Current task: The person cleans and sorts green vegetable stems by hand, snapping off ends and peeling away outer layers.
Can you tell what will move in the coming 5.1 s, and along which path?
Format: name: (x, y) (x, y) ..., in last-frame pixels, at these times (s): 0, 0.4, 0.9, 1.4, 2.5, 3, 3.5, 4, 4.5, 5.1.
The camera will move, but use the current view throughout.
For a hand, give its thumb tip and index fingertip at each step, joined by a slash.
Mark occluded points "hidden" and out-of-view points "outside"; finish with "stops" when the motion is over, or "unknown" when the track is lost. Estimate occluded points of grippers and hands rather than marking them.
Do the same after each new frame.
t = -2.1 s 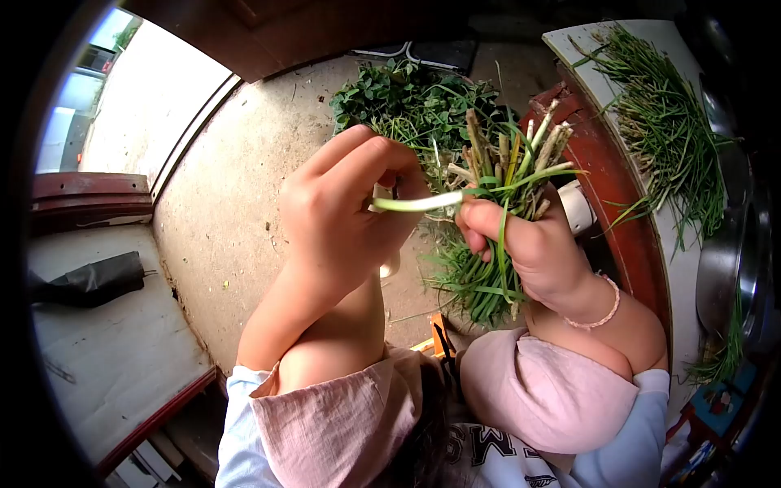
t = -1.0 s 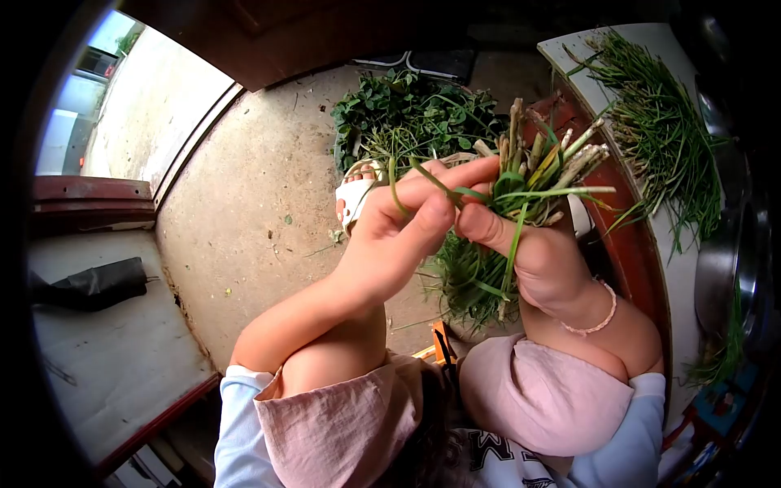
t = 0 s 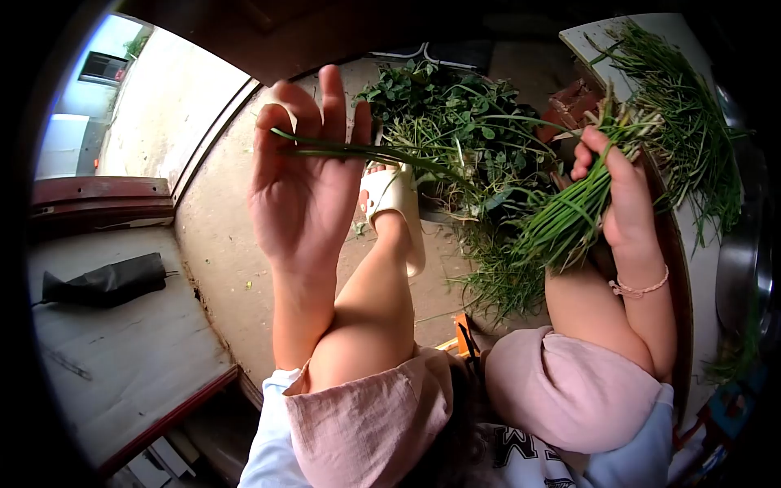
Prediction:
large bunch of untrimmed chives: (581, 201) (563, 204) (577, 205) (551, 192) (583, 191) (587, 207) (555, 200) (559, 205) (555, 201) (550, 213)
small bunch of cleaned chive stems: (336, 149) (321, 190) (313, 174) (446, 231) (356, 163) (360, 173) (379, 187) (348, 141) (379, 180) (418, 190)
left hand: (261, 123)/(261, 110) (230, 135)/(235, 140) (346, 140)/(374, 136) (525, 217)/(510, 184) (410, 125)/(425, 111) (433, 145)/(433, 117) (487, 176)/(474, 156) (407, 118)/(406, 115) (472, 163)/(472, 149) (506, 194)/(492, 191)
right hand: (591, 132)/(587, 141) (567, 135)/(565, 135) (585, 169)/(549, 150) (517, 209)/(507, 193) (599, 138)/(586, 133) (611, 140)/(611, 136) (508, 208)/(508, 170) (521, 200)/(516, 196) (517, 196)/(512, 195) (505, 224)/(498, 188)

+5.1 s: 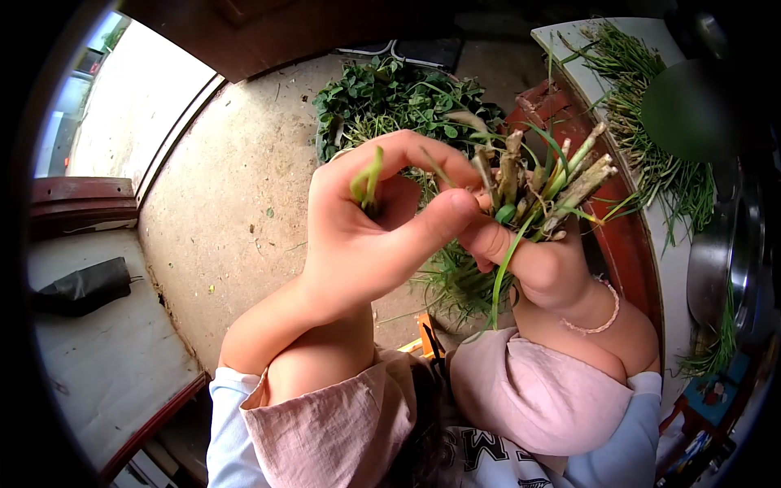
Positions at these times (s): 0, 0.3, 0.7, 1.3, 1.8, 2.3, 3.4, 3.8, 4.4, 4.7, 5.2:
large bunch of untrimmed chives: (515, 217) (522, 206) (520, 209) (521, 206) (532, 208) (514, 207) (542, 215) (524, 217) (501, 228) (505, 231) (491, 232)
small bunch of cleaned chive stems: (369, 193) (352, 190) (360, 193) (390, 218) (264, 153) (383, 193) (293, 201) (275, 249) (262, 265) (331, 198) (356, 200)
left hand: (465, 197)/(450, 193) (455, 186)/(434, 188) (456, 185)/(439, 195) (454, 179)/(436, 189) (301, 105)/(309, 103) (427, 176)/(468, 144) (234, 106)/(229, 133) (174, 133)/(149, 143) (190, 134)/(207, 197) (416, 182)/(419, 170) (450, 210)/(449, 200)
right hand: (465, 229)/(457, 190) (478, 201)/(470, 183) (473, 207)/(470, 190) (481, 195)/(471, 204) (489, 204)/(481, 198) (461, 193)/(446, 185) (544, 146)/(527, 152) (508, 157)/(496, 165) (471, 218)/(447, 214) (480, 255)/(448, 246) (461, 256)/(436, 238)

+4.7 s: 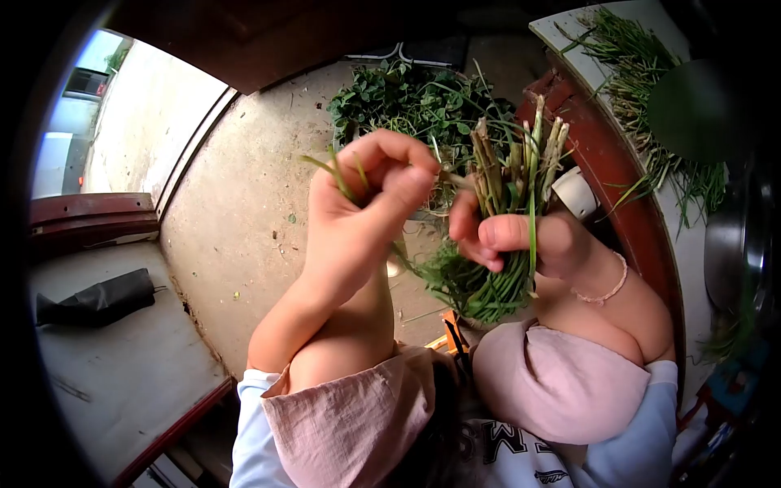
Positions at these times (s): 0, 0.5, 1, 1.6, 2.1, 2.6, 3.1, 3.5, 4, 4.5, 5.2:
large bunch of untrimmed chives: (510, 213) (498, 217) (560, 188) (509, 196) (508, 199) (517, 195) (506, 196) (506, 202) (512, 207) (504, 207) (491, 201)
small bunch of cleaned chive stems: (349, 193) (372, 194) (281, 188) (345, 187) (365, 201) (293, 175) (394, 210) (412, 223) (292, 142) (367, 188) (407, 177)
left hand: (425, 174)/(428, 163) (458, 198)/(457, 190) (314, 136)/(321, 128) (421, 160)/(416, 153) (435, 165)/(423, 171) (349, 124)/(352, 122) (462, 175)/(457, 185) (450, 164)/(445, 181) (334, 113)/(336, 119) (455, 204)/(459, 191) (444, 186)/(473, 137)
right hand: (488, 236)/(459, 231) (472, 241)/(448, 226) (581, 119)/(564, 123) (465, 214)/(463, 184) (477, 207)/(476, 203) (488, 204)/(479, 193) (476, 207)/(457, 188) (473, 218)/(465, 215) (484, 212)/(472, 210) (474, 222)/(455, 199) (463, 204)/(455, 177)

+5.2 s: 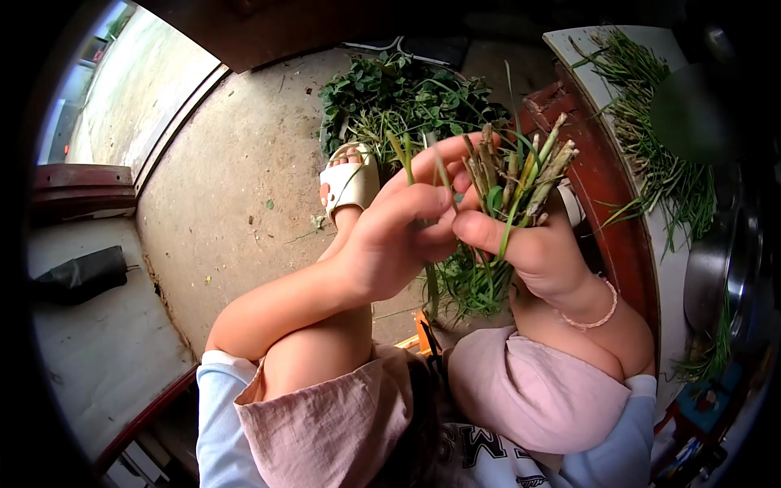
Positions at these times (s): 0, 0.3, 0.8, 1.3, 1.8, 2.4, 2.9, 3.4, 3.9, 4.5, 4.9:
large bunch of untrimmed chives: (500, 213) (497, 215) (513, 206) (506, 195) (516, 192) (507, 195) (520, 193) (527, 193) (524, 189) (521, 199) (516, 226)
small bunch of cleaned chive stems: (409, 177) (399, 179) (406, 179) (434, 187) (450, 192) (451, 205) (459, 207) (460, 204) (463, 205) (412, 190) (378, 181)
left hand: (451, 191)/(482, 142) (449, 188)/(465, 134) (442, 193)/(475, 155) (462, 200)/(489, 177) (460, 224)/(475, 224) (462, 230)/(484, 229) (473, 237)/(495, 200) (467, 236)/(470, 208) (462, 195)/(465, 202) (438, 176)/(435, 210) (459, 187)/(457, 170)
right hand: (470, 213)/(465, 183) (460, 227)/(453, 193) (495, 164)/(480, 163) (466, 176)/(461, 175) (481, 172)/(473, 173) (468, 183)/(461, 184) (487, 171)/(480, 163) (495, 167)/(489, 155) (481, 182)/(474, 170) (482, 189)/(464, 182) (475, 234)/(456, 224)

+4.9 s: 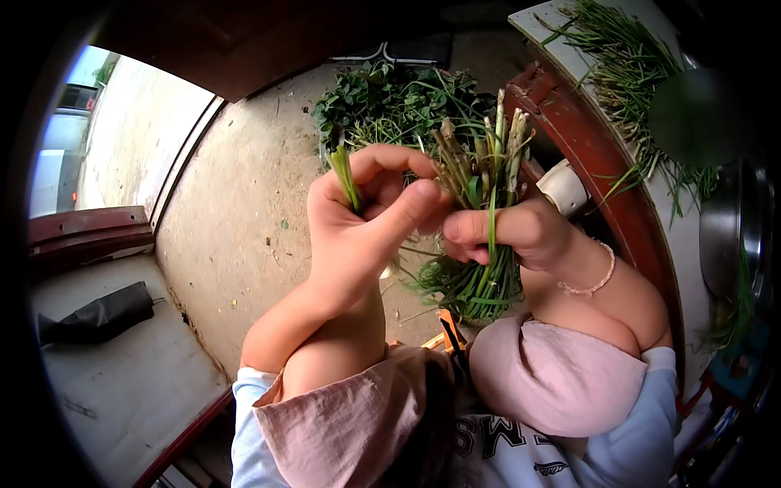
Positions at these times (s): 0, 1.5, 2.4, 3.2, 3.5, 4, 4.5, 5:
large bunch of untrimmed chives: (488, 213) (541, 200) (522, 191) (555, 210) (536, 214) (520, 217) (516, 197) (531, 184)
small bunch of cleaned chive stems: (351, 193) (321, 132) (371, 157) (270, 104) (358, 135) (415, 154) (342, 151) (300, 154)
left hand: (427, 185)/(424, 170) (376, 120)/(368, 102) (439, 147)/(436, 155) (329, 81)/(328, 79) (442, 118)/(443, 110) (486, 176)/(483, 167) (443, 152)/(436, 146) (365, 126)/(379, 121)
right hand: (448, 228)/(429, 220) (542, 120)/(526, 121) (511, 154)/(492, 164) (591, 129)/(543, 108) (559, 172)/(490, 178) (509, 192)/(471, 195) (479, 195)/(470, 184) (547, 115)/(529, 120)

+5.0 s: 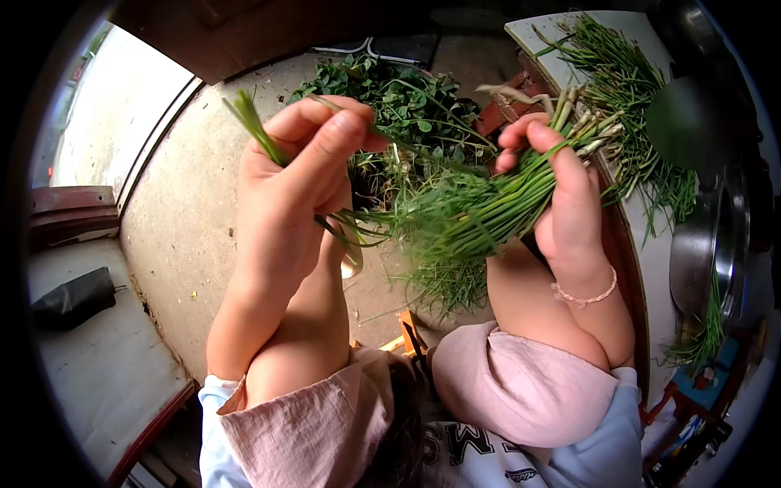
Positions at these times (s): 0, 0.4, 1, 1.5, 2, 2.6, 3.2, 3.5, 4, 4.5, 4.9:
large bunch of untrimmed chives: (512, 198) (499, 210) (487, 219) (490, 220) (474, 214) (482, 228) (476, 226) (485, 219) (481, 225) (483, 232) (478, 233)
small bunch of cleaned chive stems: (271, 146) (276, 163) (327, 174) (310, 177) (331, 191) (262, 131) (318, 187) (334, 197) (323, 184) (246, 139) (294, 173)
left hand: (346, 121)/(362, 117) (372, 149)/(370, 149) (427, 199)/(421, 193) (393, 182)/(384, 185) (394, 177)/(383, 176) (317, 112)/(314, 118) (433, 209)/(412, 202) (424, 188)/(415, 202) (383, 159)/(383, 178) (307, 115)/(313, 121) (399, 193)/(402, 168)
right hand: (537, 129)/(518, 131) (459, 194)/(453, 182) (442, 218)/(437, 184) (451, 212)/(445, 195) (430, 199)/(429, 193) (443, 221)/(446, 224) (428, 243)/(421, 212) (432, 222)/(438, 206) (444, 209)/(455, 230) (455, 227)/(444, 229) (442, 233)/(431, 234)

